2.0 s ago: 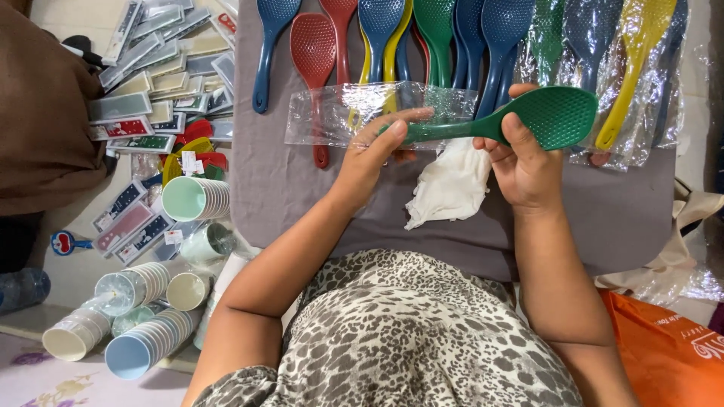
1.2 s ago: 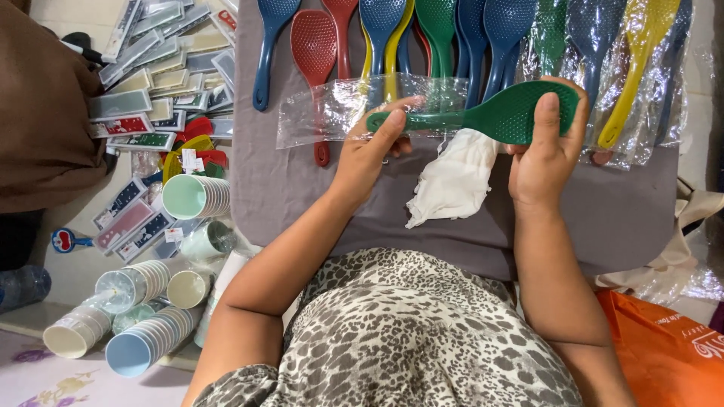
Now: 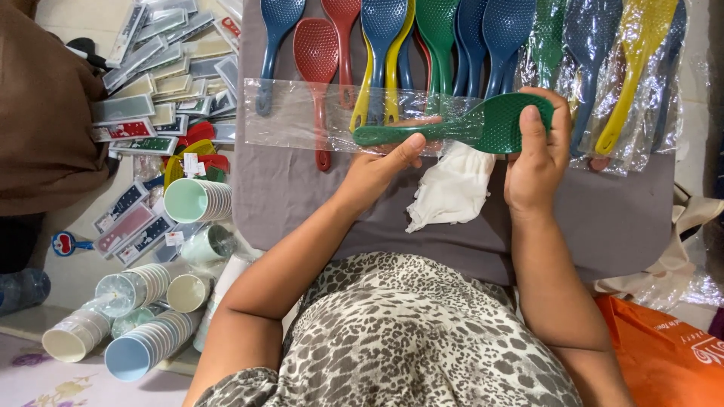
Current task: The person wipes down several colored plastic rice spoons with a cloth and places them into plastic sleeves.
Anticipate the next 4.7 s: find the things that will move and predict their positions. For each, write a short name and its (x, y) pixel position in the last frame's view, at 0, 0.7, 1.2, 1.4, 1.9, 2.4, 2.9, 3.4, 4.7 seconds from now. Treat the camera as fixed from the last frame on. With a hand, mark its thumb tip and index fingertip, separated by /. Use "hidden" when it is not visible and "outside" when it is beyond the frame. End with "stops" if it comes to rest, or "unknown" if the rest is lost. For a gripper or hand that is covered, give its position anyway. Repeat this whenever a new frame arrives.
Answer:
green plastic rice spoon: (464, 129) (438, 130) (423, 123) (418, 119) (420, 114) (412, 121) (426, 126) (422, 123) (461, 101)
clear plastic sleeve: (364, 116) (366, 122) (364, 121) (362, 126) (363, 114) (373, 121) (384, 128) (383, 129) (436, 98)
left hand: (427, 138)/(431, 124) (426, 140)/(435, 141) (430, 131)/(436, 140) (425, 132)/(427, 151) (395, 115)/(401, 96) (407, 123)/(415, 100) (424, 131)/(431, 106) (416, 129)/(424, 103) (376, 102)/(389, 97)
right hand: (536, 107)/(529, 93) (510, 117)/(496, 97) (503, 120)/(509, 90) (495, 124)/(510, 92) (495, 117)/(511, 91) (488, 122)/(503, 98) (480, 121)/(511, 106) (496, 117)/(508, 116) (538, 102)/(533, 115)

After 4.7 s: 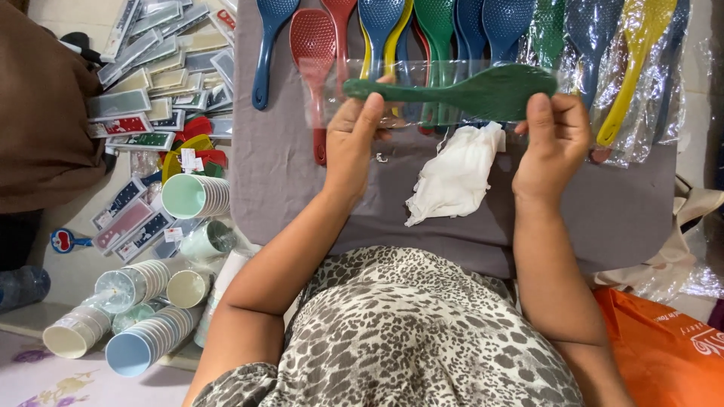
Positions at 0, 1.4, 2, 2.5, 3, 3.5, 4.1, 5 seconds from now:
green plastic rice spoon: (460, 94) (450, 102) (451, 101) (446, 100) (442, 100) (443, 100) (460, 104) (451, 111)
clear plastic sleeve: (436, 92) (443, 100) (446, 99) (448, 99) (449, 98) (447, 98) (463, 100) (457, 108)
left hand: (375, 96)/(387, 91) (376, 101)/(383, 85) (374, 102)/(393, 87) (379, 102)/(396, 89) (378, 101)/(395, 88) (372, 98)/(393, 86) (361, 96)/(370, 82) (341, 88)/(357, 84)
right hand: (539, 95)/(534, 108) (539, 96)/(536, 99) (527, 100)/(541, 99) (532, 97)/(534, 97) (531, 98)/(531, 97) (569, 97)/(563, 58) (570, 96)/(546, 103) (557, 97)/(539, 104)

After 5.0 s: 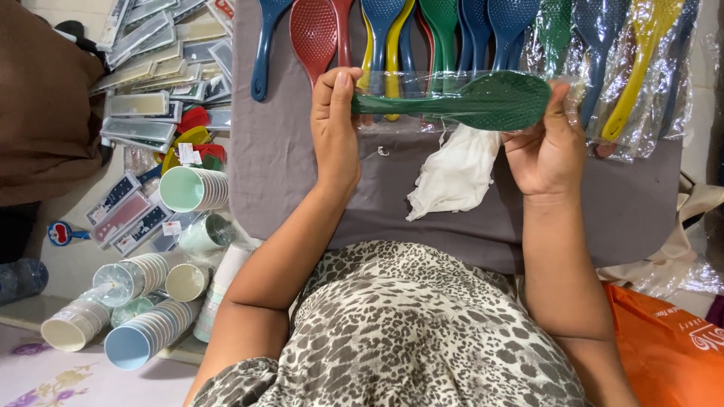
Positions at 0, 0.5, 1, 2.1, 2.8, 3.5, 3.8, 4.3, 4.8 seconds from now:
green plastic rice spoon: (456, 104) (470, 90) (474, 86) (474, 85) (468, 91) (485, 57) (450, 90) (430, 71) (435, 75)
clear plastic sleeve: (462, 102) (472, 86) (476, 82) (475, 81) (471, 87) (485, 55) (450, 90) (430, 75) (435, 78)
left hand: (343, 79)/(360, 76) (363, 86)/(370, 92) (357, 95)/(370, 88) (362, 89)/(365, 88) (361, 88)/(368, 73) (372, 89)/(402, 82) (409, 122)/(435, 100) (428, 135)/(431, 132) (424, 141)/(430, 136)
right hand: (565, 92)/(545, 98) (580, 85)/(553, 92) (582, 84)/(555, 88) (582, 84)/(552, 89) (576, 88)/(551, 94) (589, 77)/(561, 78) (494, 153)/(494, 147) (421, 162)/(417, 160) (419, 162)/(434, 147)

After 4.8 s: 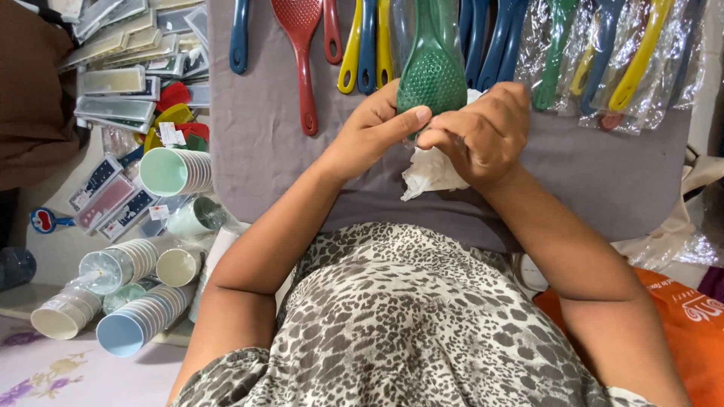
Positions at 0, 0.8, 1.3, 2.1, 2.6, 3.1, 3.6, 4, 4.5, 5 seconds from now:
green plastic rice spoon: (433, 40) (447, 42) (481, 26) (482, 23) (457, 30) (458, 35) (448, 35) (439, 30) (435, 23) (399, 57)
clear plastic sleeve: (433, 43) (447, 46) (479, 31) (479, 28) (457, 34) (458, 38) (448, 39) (439, 34) (435, 27) (399, 57)
left hand: (422, 114)/(428, 109) (425, 108)/(441, 78) (445, 131)/(433, 106) (439, 141)/(420, 41) (432, 110)/(435, 115) (421, 107)/(425, 129) (438, 113)/(437, 123) (426, 108)/(429, 113) (416, 97)/(420, 108) (407, 88)/(433, 60)
right hand: (418, 136)/(433, 121) (442, 115)/(465, 114) (477, 93)/(484, 97) (499, 81)/(493, 104) (483, 91)/(482, 112) (501, 91)/(488, 115) (486, 95)/(482, 127) (472, 143)/(462, 103) (452, 102)/(446, 89) (432, 115)/(435, 97)

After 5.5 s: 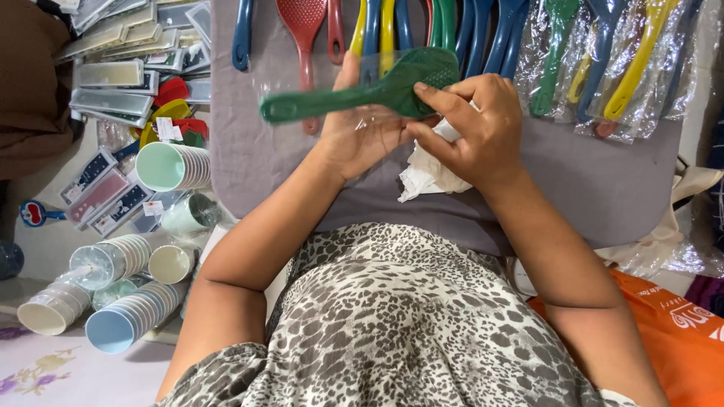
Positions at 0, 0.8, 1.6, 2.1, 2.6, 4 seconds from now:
green plastic rice spoon: (373, 94) (387, 133) (434, 46) (434, 47) (445, 58) (413, 163)
clear plastic sleeve: (369, 94) (384, 130) (432, 45) (432, 46) (441, 54) (412, 166)
left hand: (343, 57)/(423, 72) (394, 97)/(449, 77) (335, 48)/(340, 33) (325, 46)/(333, 49) (343, 54)/(342, 63) (424, 94)/(407, 119)
right hand: (406, 122)/(421, 86) (440, 101)/(449, 97) (498, 65)/(504, 80) (498, 64)/(504, 78) (523, 58)/(520, 71) (442, 100)/(464, 136)

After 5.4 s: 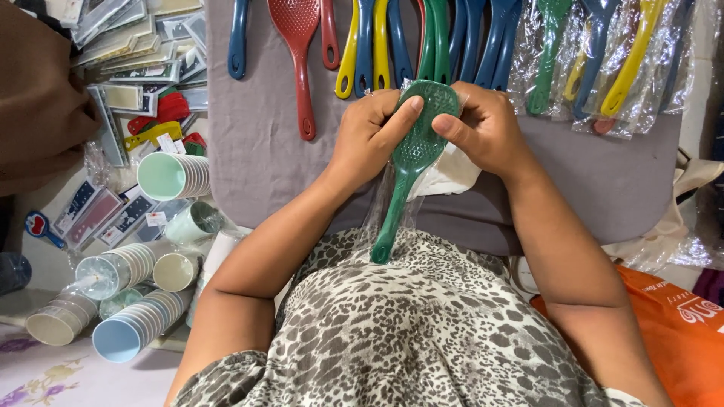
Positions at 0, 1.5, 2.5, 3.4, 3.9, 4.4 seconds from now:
green plastic rice spoon: (409, 165) (530, 60) (531, 60) (537, 55) stops
clear plastic sleeve: (408, 167) (521, 61) (523, 61) (529, 56) stops
left hand: (419, 99)/(388, 138) (387, 81)/(391, 96) (403, 97)/(399, 111) (416, 119)/(412, 119) (417, 119)/(407, 121) (417, 120)/(405, 123)
right hand: (428, 122)/(443, 135) (622, 41)/(598, 62) stops

